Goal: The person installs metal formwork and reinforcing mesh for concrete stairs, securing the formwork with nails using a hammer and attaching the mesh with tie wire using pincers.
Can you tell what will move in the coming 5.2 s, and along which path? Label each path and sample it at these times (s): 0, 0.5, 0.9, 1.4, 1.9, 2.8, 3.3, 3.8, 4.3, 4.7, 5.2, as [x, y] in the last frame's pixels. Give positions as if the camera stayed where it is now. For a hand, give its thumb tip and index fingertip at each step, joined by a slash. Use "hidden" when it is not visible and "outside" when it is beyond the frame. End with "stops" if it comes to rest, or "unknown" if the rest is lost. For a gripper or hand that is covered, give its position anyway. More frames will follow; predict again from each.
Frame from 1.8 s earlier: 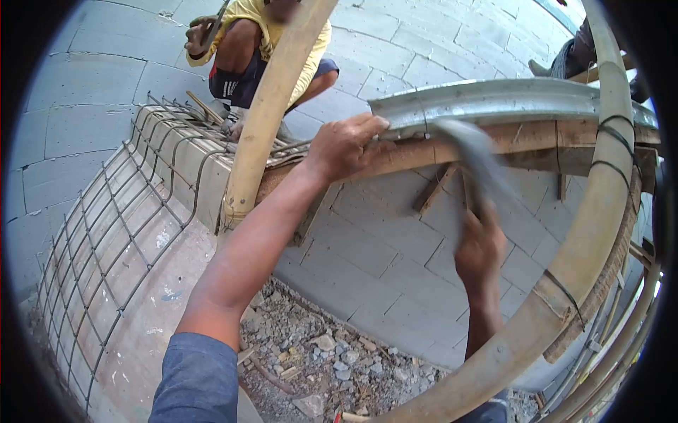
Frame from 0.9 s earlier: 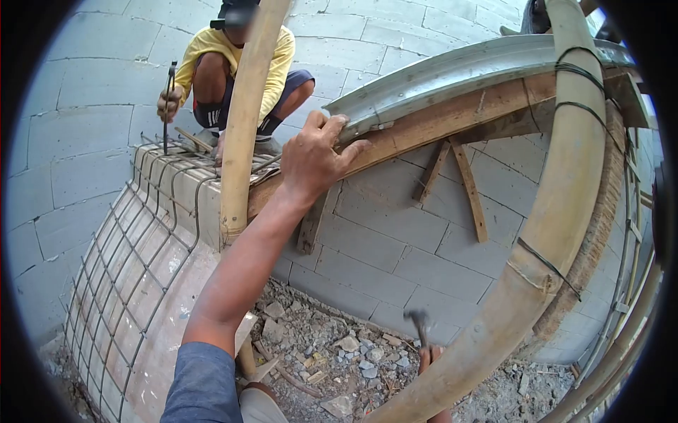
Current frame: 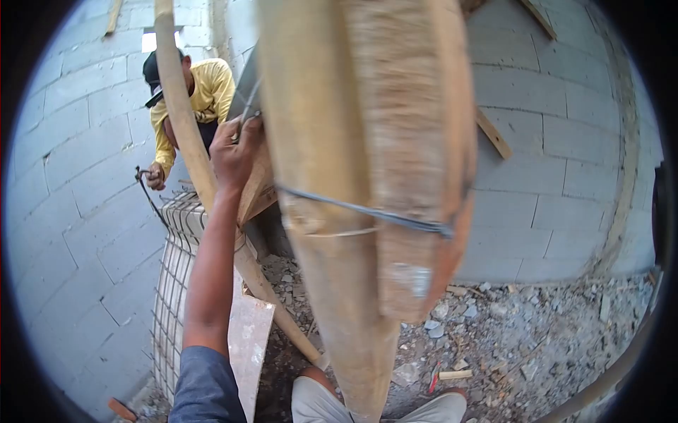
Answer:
steel claw hammer: hidden hidden hidden hidden hidden [248, 99] [249, 88] [262, 128] [254, 114] [251, 123] [447, 315]
left hand: [251, 123]/[246, 116] [247, 121]/[244, 119] [240, 117]/[242, 121] [248, 114]/[245, 118] [247, 121]/[242, 117] [248, 144]/[243, 140] [247, 143]/[241, 141] [245, 139]/[241, 139] [248, 143]/[243, 145] [246, 142]/[244, 146] [269, 275]/[294, 291]
right hand: [464, 394]/[468, 395] [457, 395]/[462, 397] [454, 394]/[460, 396] [453, 394]/[460, 396] [470, 386]/[479, 385] [272, 115]/[262, 82] [275, 109]/[264, 77] [294, 146]/[273, 115] [264, 144]/[241, 106] [272, 142]/[258, 108] [448, 348]/[455, 332]

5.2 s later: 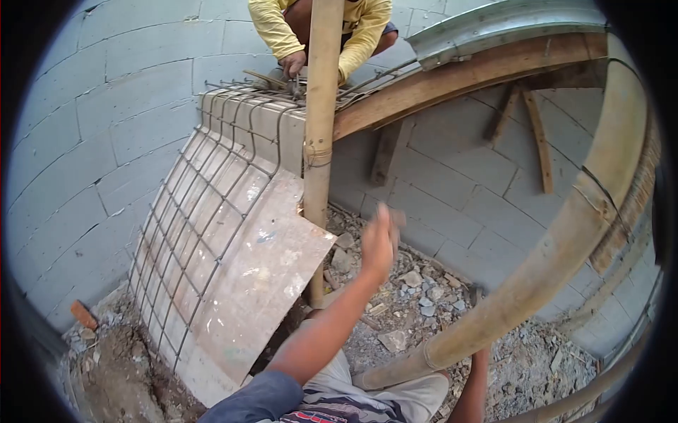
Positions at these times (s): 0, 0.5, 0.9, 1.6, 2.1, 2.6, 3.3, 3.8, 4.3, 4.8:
steel claw hammer: [477, 298] hidden hidden outside hidden hidden hidden hidden outside outside
left hand: [377, 207]/[395, 232] [360, 393]/[361, 405] [355, 354]/[377, 381] outside unknown
right hand: [469, 326]/[477, 315] [464, 383]/[466, 387] [480, 396]/[487, 405] outside unknown

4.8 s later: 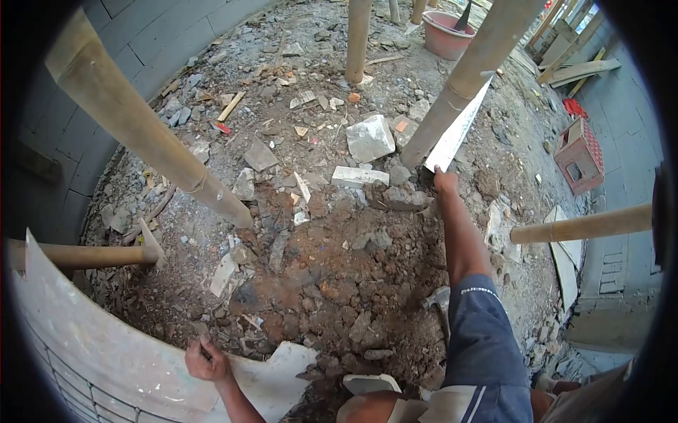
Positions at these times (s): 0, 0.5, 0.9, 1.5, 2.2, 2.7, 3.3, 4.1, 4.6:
longer galvanized metal channel: [462, 124] [475, 133] [409, 277] [415, 248] [445, 255] [472, 187] [136, 259] [84, 290] [364, 197]
left hand: [202, 336]/[198, 339] [202, 337]/[200, 340] [211, 342]/[204, 338] [341, 408]/[311, 391] outside outside outside/[323, 420] outside outside
right hand: [437, 166]/[444, 177] [461, 207]/[455, 212] [335, 413]/[332, 410] [386, 355]/[385, 349] [408, 368]/[401, 347] outside outside outside outside

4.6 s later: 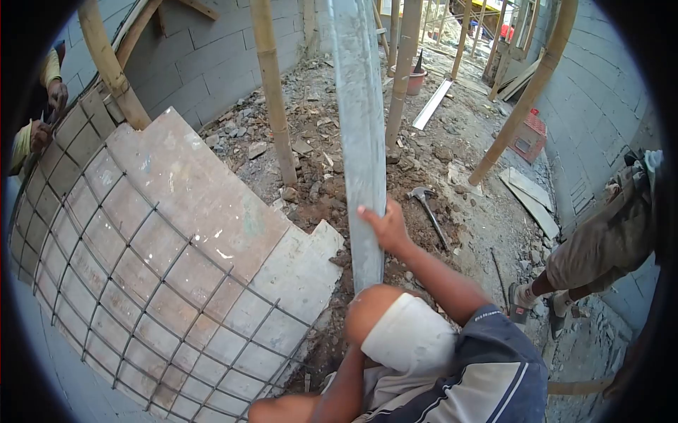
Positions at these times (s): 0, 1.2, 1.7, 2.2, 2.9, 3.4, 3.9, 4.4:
longer galvanized metal channel: [362, 137] [338, 141] stops
shorter galvanized metal channel: [431, 105] [431, 105] [431, 105] [430, 102] [389, 171] [376, 197] [239, 179] [191, 218]
left hand: [375, 316]/[362, 313] [396, 87]/[376, 67] [414, 60]/[403, 57] [414, 61]/[406, 58] [383, 230]/[367, 241] [377, 311]/[353, 305] [358, 303]/[331, 306] [309, 308]/[285, 304]
right hand: [360, 210]/[362, 196] [424, 143]/[422, 147] [422, 126]/[425, 131] [424, 134]/[426, 138] [384, 259]/[381, 263] [377, 223]/[377, 221] [280, 246]/[280, 227] [215, 245]/[218, 225]

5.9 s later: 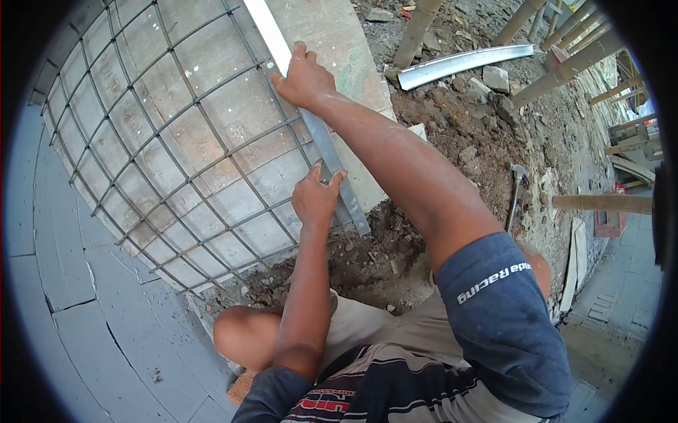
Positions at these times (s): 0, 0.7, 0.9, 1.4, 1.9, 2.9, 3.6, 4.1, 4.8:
shorter galvanized metal channel: [297, 90] [287, 63] [287, 59] [282, 56] [282, 54] [284, 55] [280, 57] [275, 53] [282, 73]
left hand: [345, 174]/[317, 164] [340, 171]/[319, 164] [340, 171]/[320, 163] [338, 170]/[320, 164] [337, 146]/[308, 143] [330, 144]/[305, 144] [332, 145]/[313, 151] [329, 148]/[313, 153] [428, 190]/[421, 192]
right hand: [277, 78]/[305, 48] [277, 74]/[303, 48] [278, 73]/[302, 54] [279, 74]/[300, 56] [275, 73]/[301, 39] [318, 147]/[326, 143] [328, 71]/[333, 72] [287, 95]/[301, 87] [288, 99]/[304, 91]

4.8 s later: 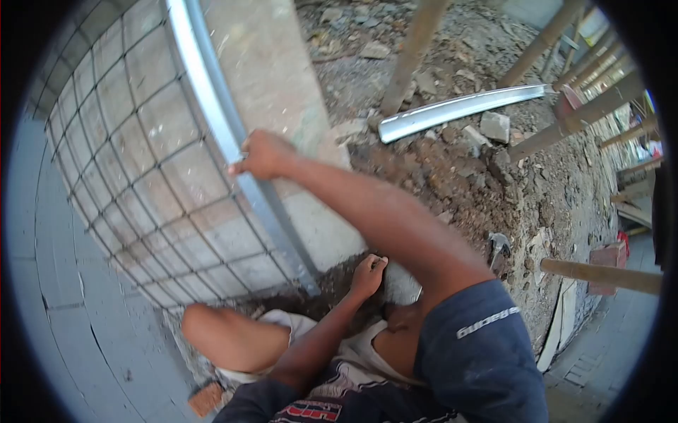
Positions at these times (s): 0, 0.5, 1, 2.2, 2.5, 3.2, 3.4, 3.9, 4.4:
shorter galvanized metal channel: [229, 143] [221, 113] [212, 119] [215, 105] [213, 101] [220, 108] [221, 108] [219, 106] [219, 98]
left hand: [385, 260]/[381, 259] [421, 182]/[423, 182] [437, 193]/[420, 177] [195, 29]/[169, 24] [197, 27]/[170, 22] [212, 14]/[173, 19] [211, 11]/[174, 20] [211, 14]/[179, 20] [209, 8]/[176, 14]
right hand: [231, 173]/[253, 160] [235, 170]/[246, 159] [232, 176]/[239, 167] [230, 166]/[266, 173] [228, 163]/[263, 176] [232, 160]/[261, 175] [230, 159]/[257, 177] [235, 160]/[266, 175] [234, 155]/[266, 172]

